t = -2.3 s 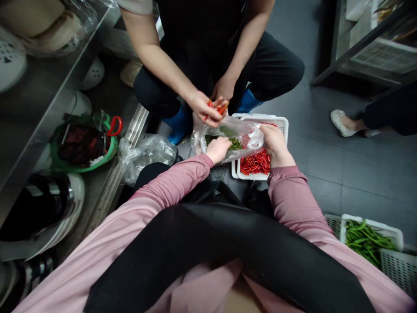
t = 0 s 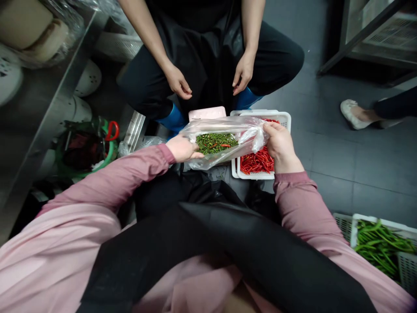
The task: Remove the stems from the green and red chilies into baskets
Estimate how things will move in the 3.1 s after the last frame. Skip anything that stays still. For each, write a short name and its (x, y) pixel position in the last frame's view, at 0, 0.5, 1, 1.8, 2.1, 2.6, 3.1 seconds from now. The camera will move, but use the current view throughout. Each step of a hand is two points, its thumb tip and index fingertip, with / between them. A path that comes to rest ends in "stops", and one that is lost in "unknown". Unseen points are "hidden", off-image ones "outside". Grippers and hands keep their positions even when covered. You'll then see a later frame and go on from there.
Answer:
clear plastic bag of green chili stems: (222, 142) (210, 155) (156, 213) (169, 165) (129, 145) (103, 193) (112, 190)
crumpled grayish plastic bag of scraps: (146, 144) (146, 144) (146, 144) (146, 166) (142, 177) (133, 200) (130, 190)
left hand: (204, 152)/(200, 148) (192, 144)/(185, 146) (117, 190)/(120, 138) (159, 176)/(160, 173) unknown
right hand: (261, 122)/(262, 125) (236, 137)/(234, 129) (124, 179)/(150, 164) (165, 133)/(171, 129) (109, 94)/(103, 98) (103, 180)/(106, 176) (137, 196)/(133, 190)

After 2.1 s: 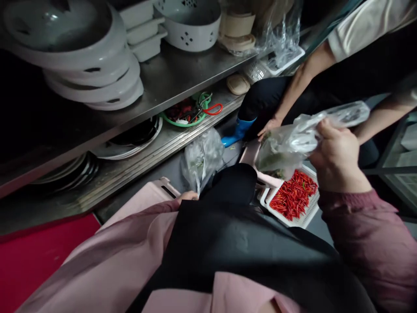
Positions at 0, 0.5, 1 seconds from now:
clear plastic bag of green chili stems: (289, 146) (194, 151) (199, 153)
crumpled grayish plastic bag of scraps: (200, 156) (189, 169) (193, 160)
right hand: (315, 120)/(315, 121) (208, 143)/(208, 142) (214, 170)/(210, 164)

